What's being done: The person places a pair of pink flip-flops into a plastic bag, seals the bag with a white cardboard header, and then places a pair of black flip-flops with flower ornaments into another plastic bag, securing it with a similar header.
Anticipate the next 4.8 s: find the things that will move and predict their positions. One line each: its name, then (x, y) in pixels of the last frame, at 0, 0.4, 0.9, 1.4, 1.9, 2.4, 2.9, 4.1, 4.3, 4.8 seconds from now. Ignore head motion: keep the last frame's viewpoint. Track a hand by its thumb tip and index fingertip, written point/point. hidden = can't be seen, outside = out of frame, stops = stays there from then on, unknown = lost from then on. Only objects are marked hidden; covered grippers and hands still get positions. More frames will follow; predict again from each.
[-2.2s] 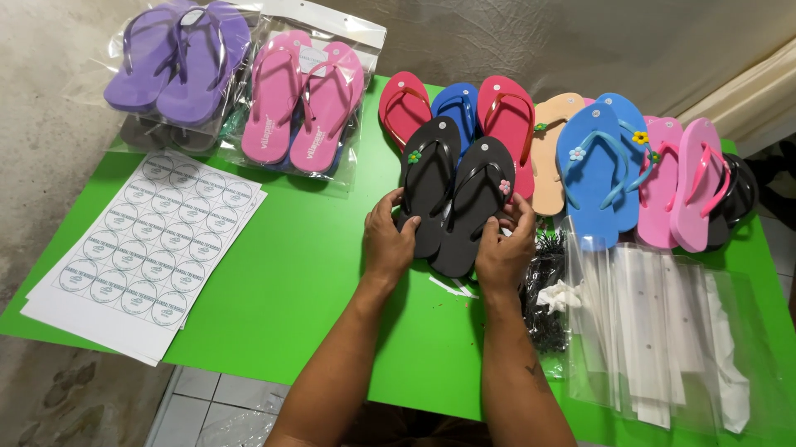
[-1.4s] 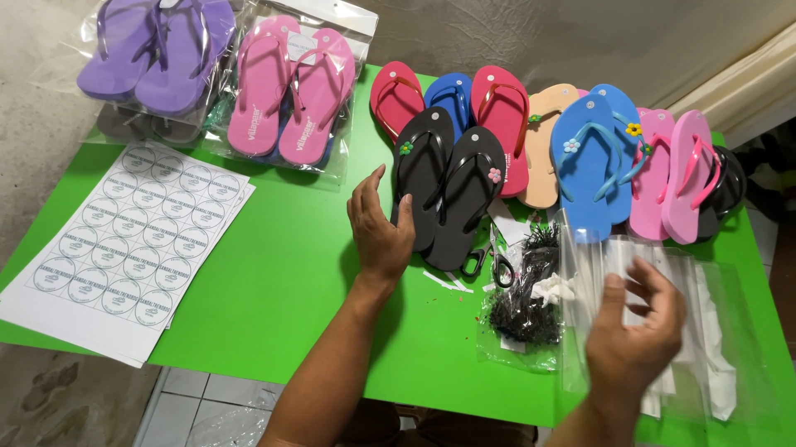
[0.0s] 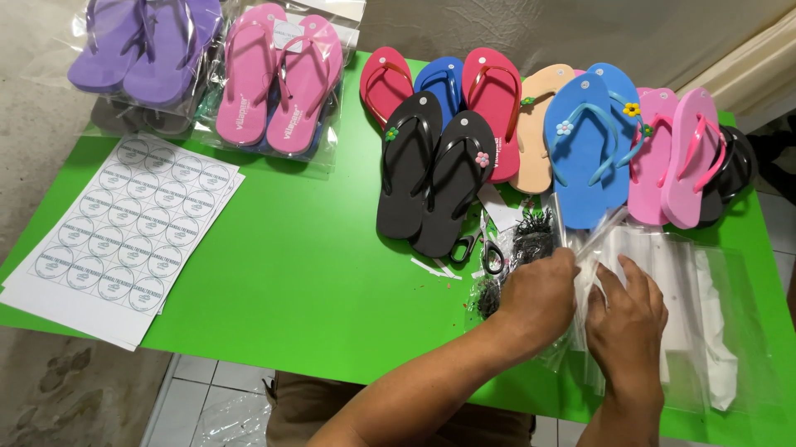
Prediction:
clear plastic bag with white header: (603, 286) (619, 260) (637, 243) (523, 213) (415, 209) (415, 222) (423, 225) (315, 260) (287, 260) (284, 262)
left hand: (571, 273)/(565, 276) (606, 250)/(593, 249) (655, 204)/(655, 190) (436, 143)/(454, 148) (324, 163)/(329, 166) (313, 175)/(321, 178) (321, 183)/(330, 187) (201, 196)/(176, 197) (384, 307)/(355, 273) (376, 304)/(350, 279)
right hand: (596, 294)/(597, 269) (599, 291)/(597, 282) (595, 291)/(624, 279) (595, 248)/(596, 214) (491, 208)/(490, 220) (499, 210)/(508, 210) (542, 210)/(532, 214) (399, 254)/(398, 254) (377, 260)/(382, 263) (378, 262)/(375, 248)

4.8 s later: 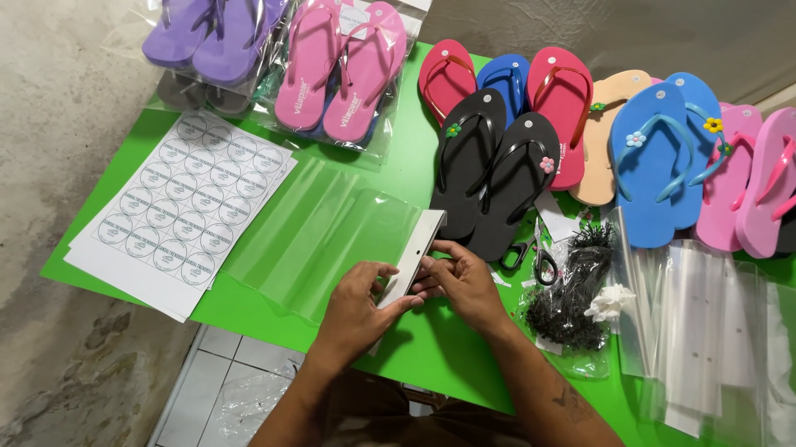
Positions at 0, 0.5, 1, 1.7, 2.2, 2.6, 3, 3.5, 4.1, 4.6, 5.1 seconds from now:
black flip-flop with green flower: (466, 161) (466, 161) (466, 161) (466, 161) (472, 164) (475, 160) (472, 158) (462, 160) (446, 158) (456, 165) (476, 170)
black flip-flop with pink flower: (516, 185) (516, 185) (516, 185) (515, 188) (519, 187) (526, 187) (532, 183) (525, 184) (523, 185) (521, 188) (529, 187)
clear plastic bag with white header: (331, 251) (325, 252) (321, 260) (313, 265) stops
left hand: (419, 302)/(394, 274) (405, 290)/(388, 295) (404, 295)/(394, 318) (470, 279)/(466, 277) (459, 236)/(453, 243) (479, 209)/(470, 230) (475, 223)/(466, 230) (449, 202)/(460, 223) (412, 210)/(430, 212) (436, 211)/(443, 213) (482, 211)/(471, 213)
right hand: (425, 259)/(420, 245) (423, 269)/(424, 257) (394, 310)/(377, 260) (507, 232)/(530, 220) (514, 221)/(547, 206) (549, 216)/(568, 204) (553, 215)/(569, 203) (548, 214)/(564, 201) (548, 215)/(565, 202) (548, 216)/(564, 202) (558, 216)/(572, 203)

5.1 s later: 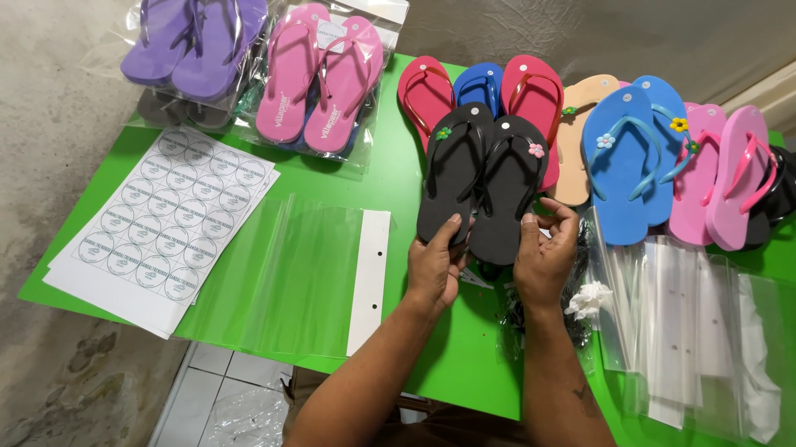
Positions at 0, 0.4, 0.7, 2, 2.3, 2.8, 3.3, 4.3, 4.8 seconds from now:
black flip-flop with green flower: (453, 174) (444, 174) (438, 172) (455, 220) (445, 218) (475, 201) (517, 195) (462, 230) (420, 235)
black flip-flop with pink flower: (507, 189) (510, 178) (503, 181) (452, 284) (444, 284) (463, 268) (491, 250) (455, 293) (416, 293)
clear plastic bag with white header: (290, 276) (290, 276) (290, 276) (290, 276) (290, 276) (290, 276) (285, 281) (290, 275) (312, 258)
left hand: (463, 214)/(453, 217) (467, 221)/(455, 222) (476, 239)/(455, 237) (384, 231)/(374, 227) (379, 220)/(363, 216) (349, 200)/(353, 197) (384, 275)/(361, 245) (375, 265)/(373, 256) (393, 249)/(396, 233)
right hand: (537, 216)/(549, 203) (536, 216)/(552, 204) (530, 220)/(546, 207) (551, 209)/(525, 230) (544, 213)/(521, 235) (557, 210)/(550, 223) (587, 213)/(585, 226) (532, 232)/(535, 244) (481, 245)/(480, 258)

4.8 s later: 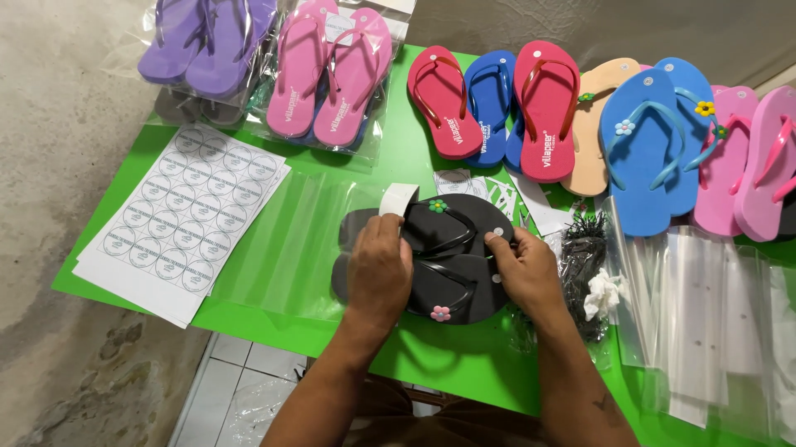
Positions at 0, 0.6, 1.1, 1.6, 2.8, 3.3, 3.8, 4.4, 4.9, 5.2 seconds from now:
black flip-flop with green flower: (425, 226) (410, 230) (407, 232) (402, 235) (405, 225) (394, 228) (392, 228) (403, 242) (386, 227) (378, 222)
black flip-flop with pink flower: (423, 284) (406, 284) (406, 286) (406, 285) (410, 280) (396, 275) (395, 273) (394, 287) stops
clear plastic bag with white header: (316, 248) (305, 247) (317, 248) (331, 244) (346, 235) (335, 232) stops
left hand: (399, 240)/(401, 224) (384, 229)/(383, 194) (404, 230)/(412, 186) (421, 224)/(430, 180) (429, 247)/(449, 195) (391, 309)/(377, 263) (385, 304)/(373, 264) (383, 321)/(378, 286) (379, 313)/(369, 281) (383, 306)/(372, 274)
right hand: (488, 236)/(488, 249) (475, 229)/(487, 239) (478, 236)/(481, 219) (467, 242)/(475, 219) (474, 235)/(484, 210) (462, 235)/(479, 223) (452, 267)/(463, 265) (462, 250)/(476, 258) (456, 254)/(470, 266) (448, 289)/(467, 292)

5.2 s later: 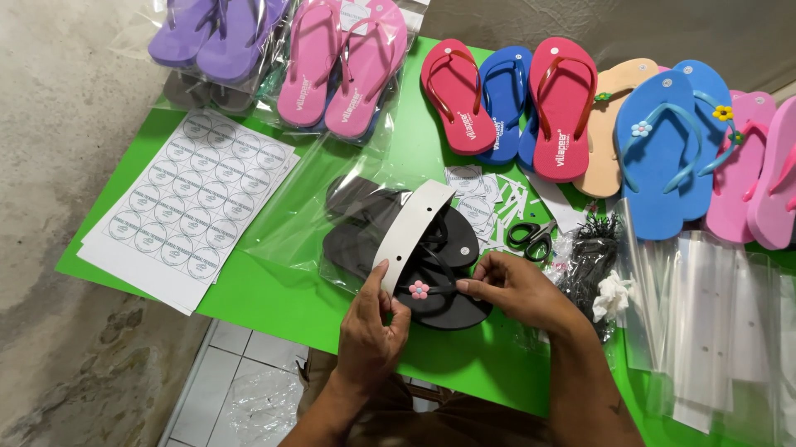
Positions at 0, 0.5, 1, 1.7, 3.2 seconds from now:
black flip-flop with green flower: (400, 221) (400, 221) (382, 211) (402, 191) (376, 200)
black flip-flop with pink flower: (407, 276) (386, 262) (376, 260) (391, 239) (380, 261)
clear plastic bag with white header: (347, 221) (362, 232) (374, 239) (401, 226) (398, 237)
left hand: (391, 300)/(382, 267) (425, 325)/(428, 292) (475, 287)/(465, 237) (489, 285)/(479, 254) (319, 219)/(310, 196)
right hand: (458, 285)/(477, 289) (455, 246)/(457, 254) (453, 253)/(462, 272) (453, 246)/(475, 239) (457, 253)/(450, 242)

